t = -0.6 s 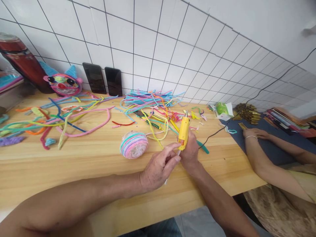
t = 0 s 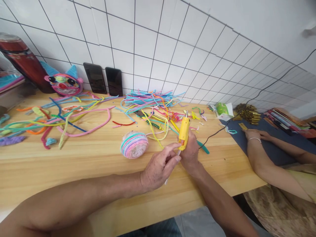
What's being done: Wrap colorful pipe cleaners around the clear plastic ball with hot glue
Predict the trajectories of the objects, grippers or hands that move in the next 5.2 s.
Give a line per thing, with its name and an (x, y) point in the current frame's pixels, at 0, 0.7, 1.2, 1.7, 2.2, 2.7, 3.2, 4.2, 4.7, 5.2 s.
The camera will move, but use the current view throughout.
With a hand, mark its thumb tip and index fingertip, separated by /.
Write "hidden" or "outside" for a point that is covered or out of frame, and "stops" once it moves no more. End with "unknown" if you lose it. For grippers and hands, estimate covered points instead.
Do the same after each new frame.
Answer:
yellow hot glue gun with glue stick: (184, 133) (184, 133) (183, 132) (183, 132) (183, 132) (183, 132) (183, 132) (183, 132) (183, 133) (195, 127)
left hand: (179, 158)/(182, 145) (179, 158)/(182, 145) (179, 156)/(182, 143) (177, 159)/(183, 141) (177, 158)/(182, 144) (177, 158)/(183, 145) (177, 158)/(182, 146) (177, 158)/(183, 145) (177, 158)/(183, 145) (192, 179)/(188, 154)

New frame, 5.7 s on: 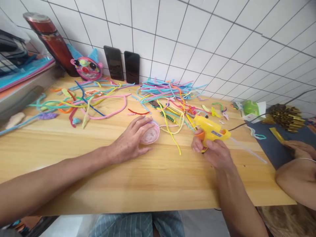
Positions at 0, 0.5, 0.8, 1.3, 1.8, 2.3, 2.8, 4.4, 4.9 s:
yellow hot glue gun with glue stick: (211, 130) (201, 138) (195, 135) (194, 139) (192, 139) (192, 139) (192, 138) (239, 123) (239, 129)
plastic ball wrapped in pipe cleaners: (148, 132) (154, 132) (154, 132) (155, 134) stops
left hand: (149, 144)/(153, 126) (161, 147)/(158, 121) (159, 142)/(156, 119) (161, 147)/(160, 123) (161, 148)/(160, 123) (161, 148)/(160, 123) (161, 148)/(159, 123) (153, 139)/(156, 123) (153, 140)/(156, 124)
right hand: (206, 140)/(195, 134) (193, 147)/(187, 143) (187, 144)/(185, 144) (183, 145)/(184, 149) (184, 146)/(184, 149) (183, 145)/(184, 149) (183, 145)/(184, 148) (228, 120)/(229, 124) unknown

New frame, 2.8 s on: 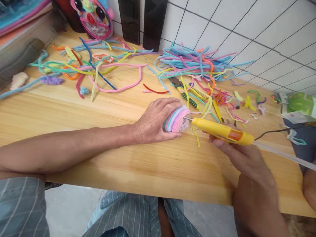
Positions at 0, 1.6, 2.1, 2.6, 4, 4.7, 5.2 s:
yellow hot glue gun with glue stick: (223, 132) (290, 123) (287, 130) (284, 136) (283, 141) stops
plastic ball wrapped in pipe cleaners: (176, 119) (175, 121) (176, 122) (176, 121) (174, 123) stops
long yellow pipe cleaner: (188, 106) (188, 106) (188, 106) (188, 106) (229, 98) (235, 103) (230, 95)
left hand: (180, 136)/(184, 106) (173, 125)/(180, 106) (172, 127)/(180, 107) (173, 127)/(179, 107) (175, 126)/(180, 109) (177, 130)/(181, 112) (177, 130)/(182, 112)
right hand: (212, 139)/(211, 143) (271, 116)/(268, 121) unknown

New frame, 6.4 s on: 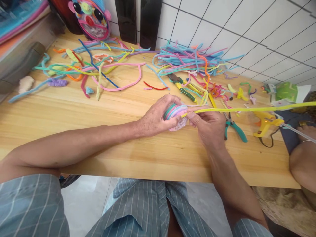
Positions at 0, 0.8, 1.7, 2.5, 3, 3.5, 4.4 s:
long yellow pipe cleaner: (247, 110) (240, 114) (211, 101) (195, 118) (193, 117) (183, 114) (184, 114)
right hand: (184, 111)/(189, 117) (183, 115)/(185, 112) (183, 115)/(184, 109) (184, 115)/(184, 117) (184, 114)/(182, 115) stops

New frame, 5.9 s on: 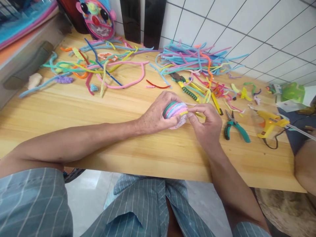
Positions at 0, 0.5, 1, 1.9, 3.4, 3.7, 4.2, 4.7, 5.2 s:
long yellow pipe cleaner: (197, 114) (187, 112) (187, 109) (193, 116) (190, 115) (184, 104) (180, 107) stops
left hand: (179, 118)/(182, 104) (180, 115)/(182, 101) (178, 112)/(178, 98) (180, 109)/(175, 97) (176, 109)/(177, 99) (177, 112)/(177, 95) (177, 117)/(179, 99) (178, 118)/(182, 98) (178, 110)/(179, 99)
right hand: (188, 112)/(187, 112) (188, 112)/(186, 112) (191, 111)/(188, 111) (185, 116)/(183, 108) (172, 119)/(181, 106) (175, 120)/(183, 104) (176, 121)/(180, 106) (178, 120)/(179, 105) (179, 119)/(180, 106)

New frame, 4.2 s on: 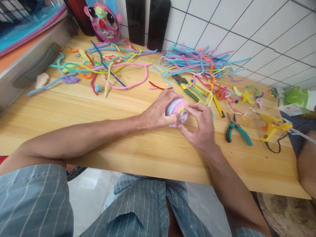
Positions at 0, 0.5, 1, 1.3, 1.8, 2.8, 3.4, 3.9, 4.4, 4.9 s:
left hand: (179, 118)/(181, 100) (180, 119)/(184, 100) (180, 112)/(182, 100) (178, 112)/(182, 98) (179, 113)/(183, 100) (178, 111)/(182, 100) (181, 110)/(180, 101) (179, 108)/(178, 101) (179, 111)/(180, 98) (181, 111)/(181, 100)
right hand: (177, 122)/(182, 107) (180, 121)/(182, 107) (181, 121)/(182, 107) (182, 120)/(183, 106) (193, 114)/(185, 108) (176, 121)/(184, 104) (175, 122)/(182, 105) (182, 119)/(185, 106) (177, 121)/(184, 104) (177, 121)/(183, 105)

